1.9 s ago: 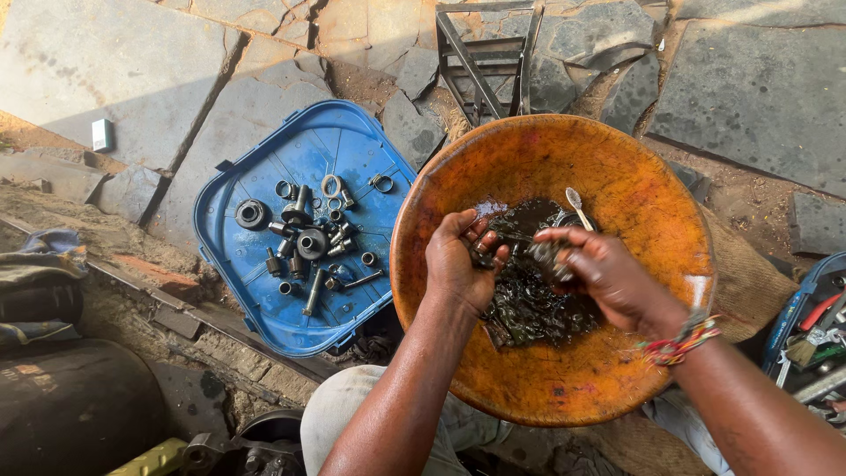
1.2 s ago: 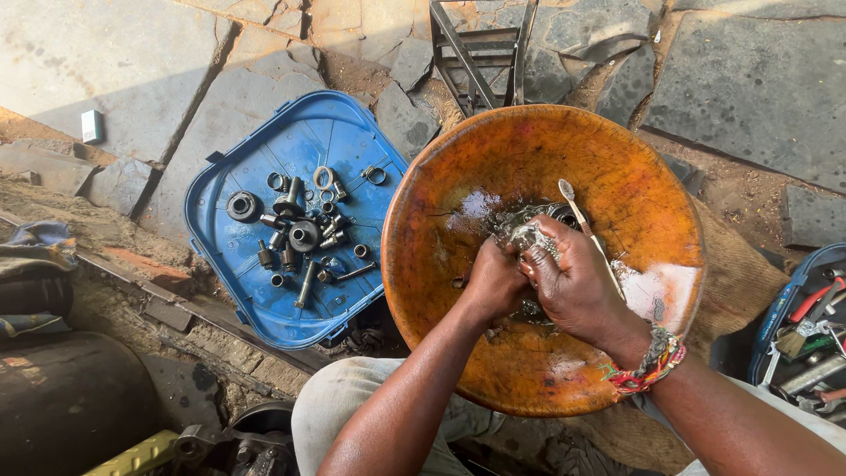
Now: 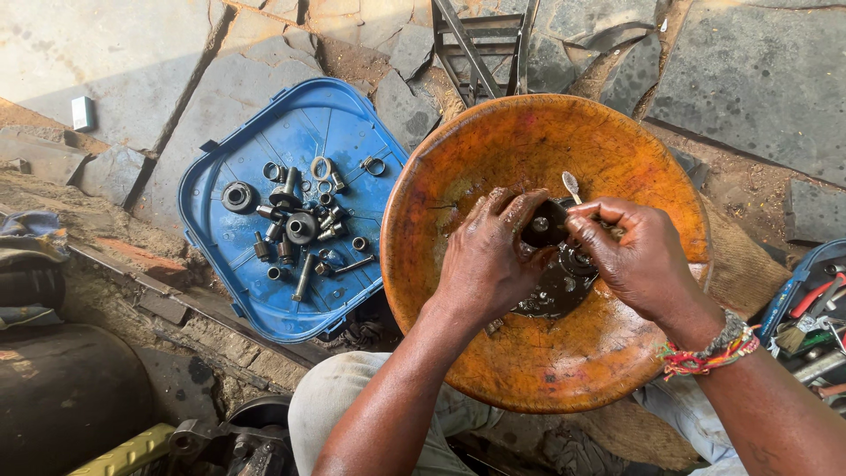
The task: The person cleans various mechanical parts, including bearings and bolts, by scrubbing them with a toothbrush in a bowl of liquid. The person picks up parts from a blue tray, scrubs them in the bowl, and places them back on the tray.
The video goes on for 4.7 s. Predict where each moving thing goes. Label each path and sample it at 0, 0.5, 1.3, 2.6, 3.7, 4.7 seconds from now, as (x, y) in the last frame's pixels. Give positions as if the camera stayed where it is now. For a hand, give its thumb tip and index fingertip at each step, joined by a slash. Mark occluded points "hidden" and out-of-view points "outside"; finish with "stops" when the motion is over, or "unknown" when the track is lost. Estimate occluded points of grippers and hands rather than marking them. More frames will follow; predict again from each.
small oily rag: (601, 234) (569, 250) hidden (540, 291) hidden (552, 278)
round steel gear with a shiny face: (543, 225) (527, 236) (517, 241) (516, 248) (523, 231) (416, 188)
left hand: (552, 252)/(544, 190) (540, 266)/(521, 199) (527, 267)/(509, 209) (520, 283)/(507, 223) (524, 260)/(513, 184) (437, 206)/(424, 183)
right hand: (575, 225)/(569, 216) (556, 255)/(553, 237) (526, 316)/(509, 293) (534, 298)/(528, 292) (539, 314)/(540, 306) (528, 289)/(532, 279)

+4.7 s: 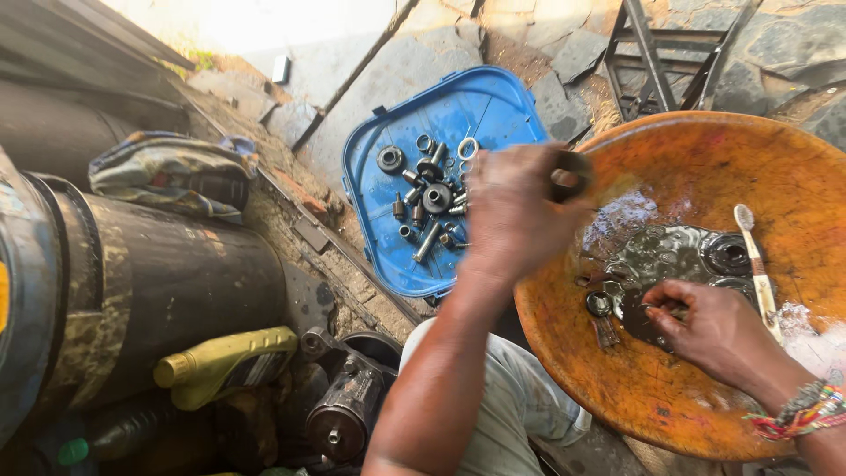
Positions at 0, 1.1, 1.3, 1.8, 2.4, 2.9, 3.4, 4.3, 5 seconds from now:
small oily rag: (674, 311) hidden hidden (684, 299) hidden hidden hidden (749, 301) (758, 287)
round steel gear with a shiny face: (568, 176) (469, 228) stops
short steel shaft: hidden hidden hidden hidden (707, 267) (706, 267) (703, 256) (713, 266) (733, 269)
left hand: (585, 198)/(577, 173) (434, 190)/(431, 186) (379, 198)/(371, 184) (392, 205)/(377, 205) (716, 288)/(704, 269) (721, 292)/(702, 276) (713, 280)/(696, 268) (708, 294)/(726, 254) (728, 288)/(730, 268)
right hand: (643, 313)/(649, 306) (658, 331)/(663, 324) (655, 329)/(662, 326) (663, 308)/(662, 306) (711, 273)/(711, 265) (725, 254)/(718, 251) (723, 260)/(710, 245) (742, 266)/(717, 251) (778, 253)/(762, 244)

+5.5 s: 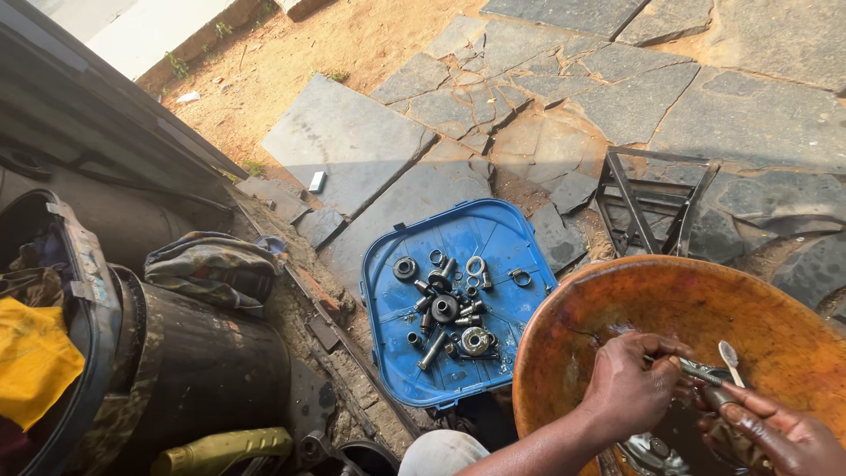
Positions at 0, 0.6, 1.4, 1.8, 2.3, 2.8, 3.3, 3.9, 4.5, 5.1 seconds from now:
toothbrush: (734, 370) (734, 370) (734, 370) (734, 370) (734, 370) (760, 399) (756, 392) (816, 385) (693, 399) (649, 358)
small oily rag: (731, 438) (770, 460) (765, 419) (696, 430) (692, 438) hidden hidden outside (782, 436) (782, 436)
round black bearing gear: (713, 385) (713, 385) (713, 385) (713, 385) (713, 385) (713, 385) (702, 388) (660, 368) (617, 347) (623, 359)
short steel shaft: (698, 372) (718, 410) (711, 391) (542, 299) hidden hidden hidden hidden hidden hidden
left hand: (670, 362)/(685, 361) (690, 387)/(705, 385) (709, 423)/(708, 389) (559, 318)/(553, 289) (399, 326)/(390, 314) (482, 285)/(473, 269) (671, 418)/(705, 391) (678, 414)/(666, 378) (596, 313)/(629, 322) (603, 326)/(639, 332)
right hand: (733, 406)/(718, 388) (763, 431)/(715, 399) (765, 394)/(735, 385) (692, 451)/(687, 411) (681, 459)/(683, 426) (736, 442)/(756, 423) (730, 447)/(757, 439) (769, 434)/(798, 443) (696, 466)/(664, 411) (673, 433)/(657, 408)

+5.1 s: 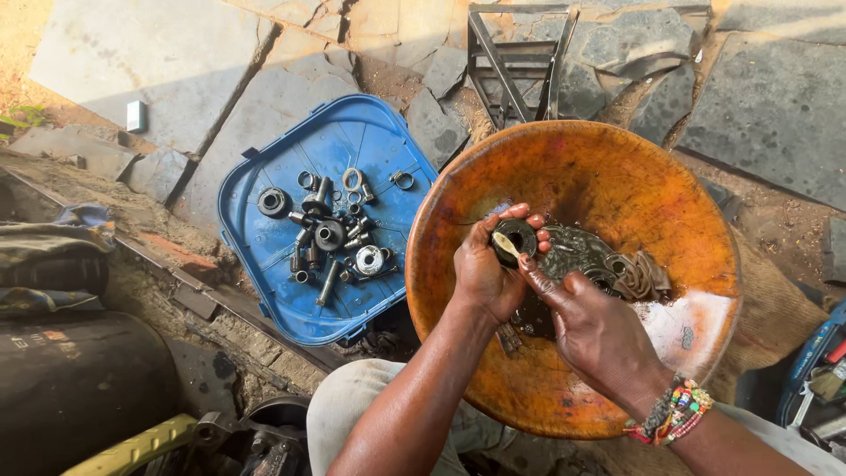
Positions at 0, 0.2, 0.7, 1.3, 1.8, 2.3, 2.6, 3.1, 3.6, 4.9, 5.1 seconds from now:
toothbrush: (521, 258) (526, 259) (572, 249) (557, 279) (550, 279) (571, 284) (555, 268) (551, 249) (538, 275) (529, 278) (545, 272)
round black bearing gear: (513, 241) (513, 240) (516, 242) (544, 244) (545, 238) (539, 247) (521, 245) (540, 253) (522, 243) (518, 242) (515, 241)
left hand: (488, 212)/(522, 208) (487, 214)/(522, 208) (514, 212)/(514, 212) (537, 224)/(546, 215) (531, 216)/(550, 208) (527, 216)/(540, 218) (486, 210)/(525, 222) (512, 228)/(541, 231) (491, 220)/(520, 224) (475, 211)/(524, 217) (470, 207)/(517, 213)
right hand: (569, 294)/(552, 275) (578, 296)/(556, 274) (613, 295)/(572, 252) (568, 309)/(547, 278) (568, 316)/(550, 297) (596, 301)/(559, 271) (600, 303)/(559, 268) (571, 306)/(544, 259) (555, 327)/(535, 287) (554, 336)/(527, 279) (580, 326)/(548, 272)

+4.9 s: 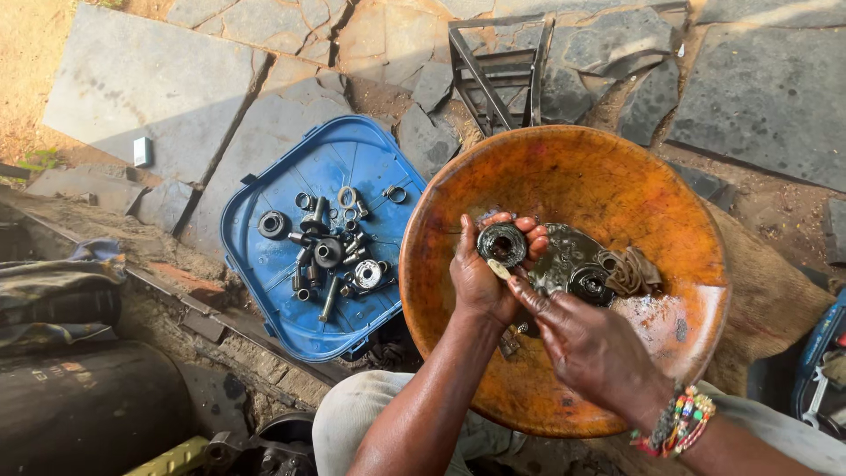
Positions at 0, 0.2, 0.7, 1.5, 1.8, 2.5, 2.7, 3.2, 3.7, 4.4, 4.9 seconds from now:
toothbrush: (506, 276) (512, 270) (513, 273) (510, 271) (533, 265) (559, 247) (503, 314) stops
small oily rag: (632, 271) (632, 271) (632, 271) (632, 271) (632, 271) (632, 271) (602, 260) (546, 240) (531, 270) (556, 240) hidden
round black bearing gear: (501, 245) (497, 243) (515, 250) (525, 259) (492, 242) (487, 246) (503, 251) (496, 249) (500, 242) (558, 256) hidden
left hand: (459, 217)/(504, 220) (453, 214)/(497, 216) (490, 213)/(525, 227) (496, 218)/(533, 237) (453, 206)/(494, 219) (459, 215)/(483, 222) (492, 221)/(502, 227) (480, 225)/(497, 224) (485, 215)/(488, 228) (575, 272)/(567, 246) (568, 254)/(564, 247)
right hand: (540, 333)/(510, 279) (563, 321)/(527, 271) (570, 321)/(532, 280) (559, 325)/(522, 281) (567, 314)/(541, 268) (576, 284)/(567, 247) (589, 284)/(578, 262) (559, 252)/(557, 228) (551, 293)/(534, 280) (567, 230)/(550, 226) unknown

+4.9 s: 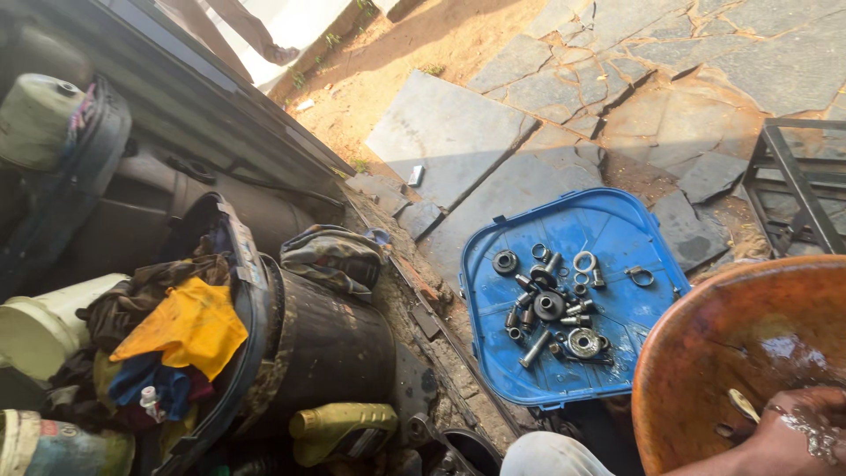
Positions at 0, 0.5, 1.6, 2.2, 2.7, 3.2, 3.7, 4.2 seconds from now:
round black bearing gear: hidden hidden outside outside outside (612, 264) (543, 283) (548, 285)
left hand: outside outside outside outside outside (642, 291)/(625, 253) (552, 299)/(545, 267) (554, 297)/(548, 271)

